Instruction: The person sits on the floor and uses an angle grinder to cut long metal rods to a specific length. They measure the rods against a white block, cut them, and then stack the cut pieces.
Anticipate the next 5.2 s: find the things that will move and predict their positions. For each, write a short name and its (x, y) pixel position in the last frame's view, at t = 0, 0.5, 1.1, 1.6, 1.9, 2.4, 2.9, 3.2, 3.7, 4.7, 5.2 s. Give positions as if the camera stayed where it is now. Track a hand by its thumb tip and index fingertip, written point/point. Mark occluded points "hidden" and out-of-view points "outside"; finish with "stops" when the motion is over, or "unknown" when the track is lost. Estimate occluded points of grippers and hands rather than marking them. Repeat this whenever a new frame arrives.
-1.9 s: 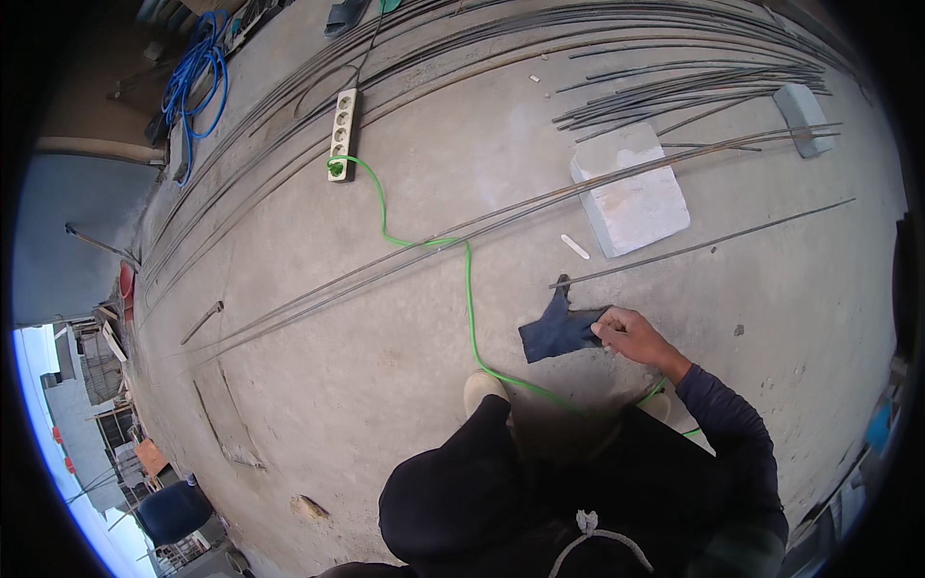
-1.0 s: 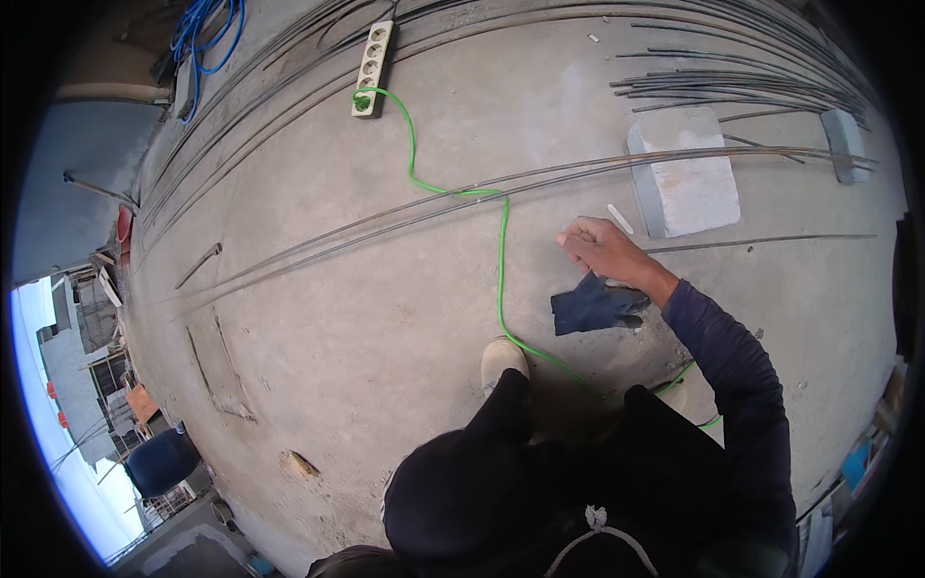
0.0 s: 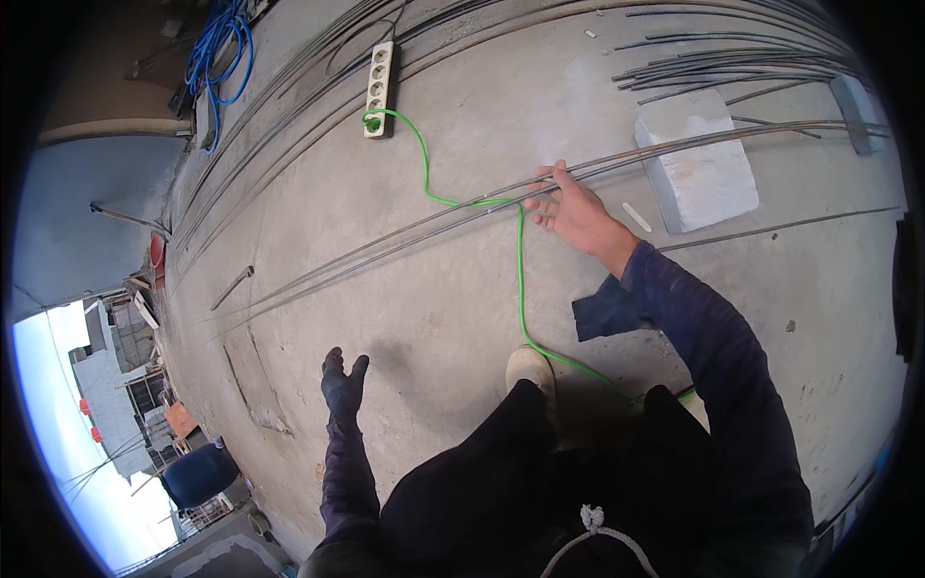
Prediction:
green and black angle grinder: hidden (785, 482) (785, 482) (785, 482) (785, 482) (785, 482) (785, 482) (760, 491) (758, 489) (841, 325) (837, 310)
long metal rod: (491, 195) (568, 165) (630, 155) (629, 153) (623, 143) (497, 178) (580, 130) (619, 108) (589, 148) stops
long metal rod: (491, 207) (571, 174) (635, 160) (634, 158) (628, 149) (491, 192) (586, 137) (624, 115) (595, 155) stops
left hand: (370, 366)/(342, 353) (422, 242)/(407, 240) (627, 166)/(603, 173) (622, 162)/(608, 168) (614, 155)/(603, 160) (608, 145)/(589, 130) (562, 176)/(539, 150) (550, 199)/(539, 166) (693, 283)/(715, 256) (785, 361)/(776, 342) (782, 326)/(759, 316)
right hand: (561, 160)/(538, 174) (646, 133)/(622, 152) (777, 118)/(770, 120) (780, 118)/(772, 119) (775, 111)/(767, 110) (730, 200)/(726, 179) (687, 426)/(711, 393) (751, 477)/(752, 499) (740, 484)/(733, 497) (811, 310)/(800, 298) (793, 320)/(800, 308)

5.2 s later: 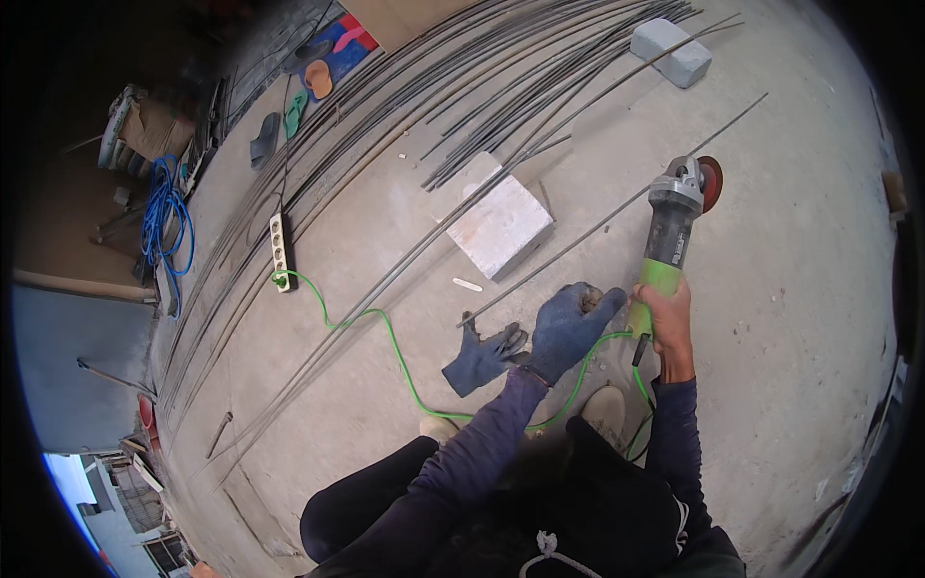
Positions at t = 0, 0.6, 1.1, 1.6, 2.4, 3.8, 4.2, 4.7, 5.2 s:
green and black angle grinder: (666, 246) (506, 241) (516, 210) (531, 186) (530, 185) (532, 186) (524, 179) stops
long metal rod: (405, 260) (405, 260) (405, 260) (445, 216) stops
long metal rod: (409, 263) (409, 263) (409, 263) (450, 218) stops
left hand: (619, 300)/(600, 305) (521, 235)/(511, 238) (509, 193)/(509, 213) (439, 221)/(424, 237) (440, 222)/(434, 241) stops
right hand: (637, 287)/(646, 272) (520, 308)/(546, 255) (527, 273)/(543, 238) (545, 244)/(558, 215) (545, 243)/(559, 215) (548, 247)/(562, 219) (543, 237)/(556, 210) stops

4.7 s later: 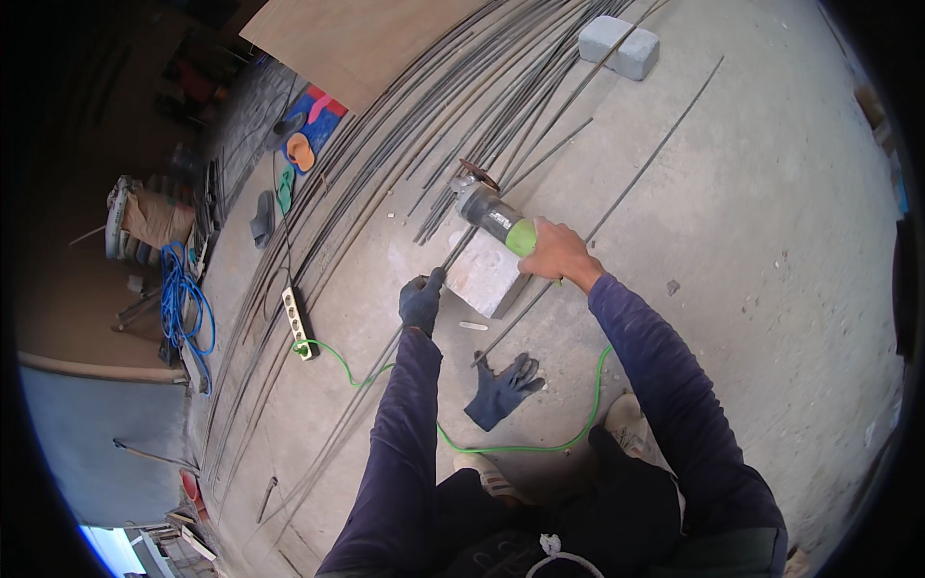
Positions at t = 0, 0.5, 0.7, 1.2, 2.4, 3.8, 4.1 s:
green and black angle grinder: (499, 218) (497, 217) (495, 218) (497, 215) (501, 225) (608, 222) (661, 244)
right hand: (530, 264)/(539, 235) (529, 264)/(540, 234) (528, 264)/(539, 235) (527, 263)/(539, 236) (532, 273)/(544, 240) (606, 282)/(615, 259) (648, 302)/(658, 285)

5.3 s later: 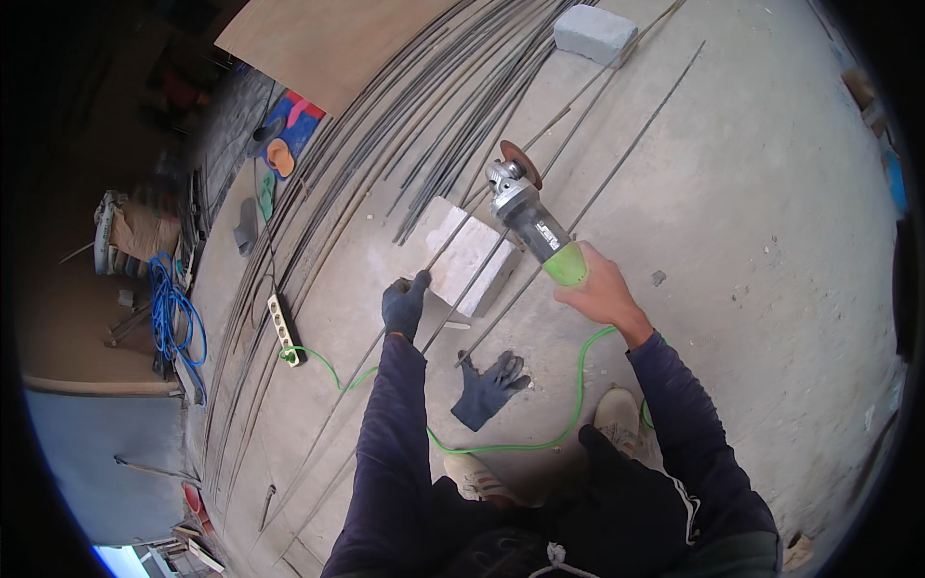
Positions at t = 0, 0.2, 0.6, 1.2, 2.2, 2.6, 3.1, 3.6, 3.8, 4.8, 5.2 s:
green and black angle grinder: (538, 228) (500, 234) (483, 229) (490, 226) (492, 225) (490, 225) (490, 224) (492, 224) (492, 223) (493, 222) (521, 195)
long metal rod: (429, 267) (430, 267) (429, 267) (431, 266) (432, 266) (431, 266) (433, 265) (433, 266) (432, 266) (432, 266) (376, 337)
right hand: (561, 289)/(569, 255) (532, 288)/(543, 253) (516, 281)/(528, 246) (522, 278)/(533, 248) (520, 276)/(533, 244) (519, 275)/(533, 243) (519, 274)/(534, 241) (521, 274)/(536, 240) (521, 274)/(536, 240) (519, 273)/(532, 237) (538, 257)/(540, 233)

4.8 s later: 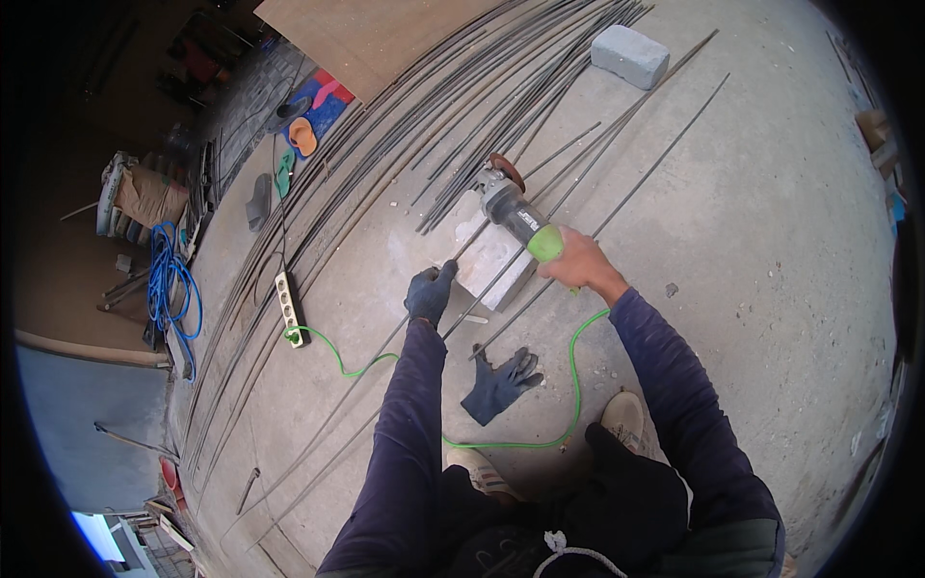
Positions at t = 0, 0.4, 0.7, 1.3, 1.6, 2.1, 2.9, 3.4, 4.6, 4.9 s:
green and black angle grinder: (522, 220) (556, 195) (624, 204) (596, 214) (559, 230) (518, 236) (530, 231) stops
long metal rod: (455, 257) (391, 323) (358, 323) (363, 346) stops
long metal rod: (483, 293) (483, 293) (483, 293) (475, 285) (454, 269) (454, 270) (461, 272) stops
left hand: (454, 263)/(446, 282) (441, 254)/(434, 273) (411, 234)/(402, 245) (469, 291)/(463, 309) (451, 275)/(443, 289) (448, 275)/(442, 289) (454, 277)/(447, 293) stops
right hand: (544, 271)/(557, 239) (567, 256)/(568, 235) (624, 260)/(626, 238) (606, 277)/(607, 253) (578, 288)/(583, 261) (545, 294)/(557, 260) (555, 287)/(567, 254) stops

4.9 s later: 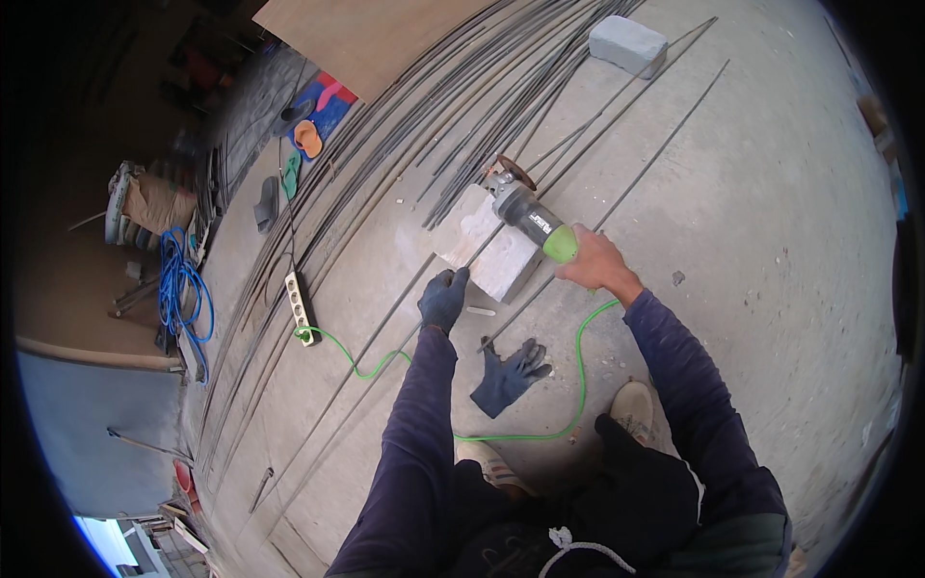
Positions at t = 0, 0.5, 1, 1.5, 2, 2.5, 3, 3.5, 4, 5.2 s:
green and black angle grinder: (535, 221) (533, 220) (534, 221) (535, 221) (534, 220) (534, 220) (536, 218) (650, 212) (678, 234) (856, 348)
long metal rod: (468, 264) (466, 266) (467, 265) (468, 265) (468, 265) (467, 265) (468, 266) (442, 293) stops
left hand: (464, 269)/(458, 285) (463, 270)/(456, 286) (464, 270)/(457, 286) (463, 270)/(456, 286) (464, 270)/(457, 286) (464, 270)/(459, 286) (465, 271)/(459, 289) (551, 287)/(528, 269) (657, 311)/(645, 283) (689, 470)/(693, 456)

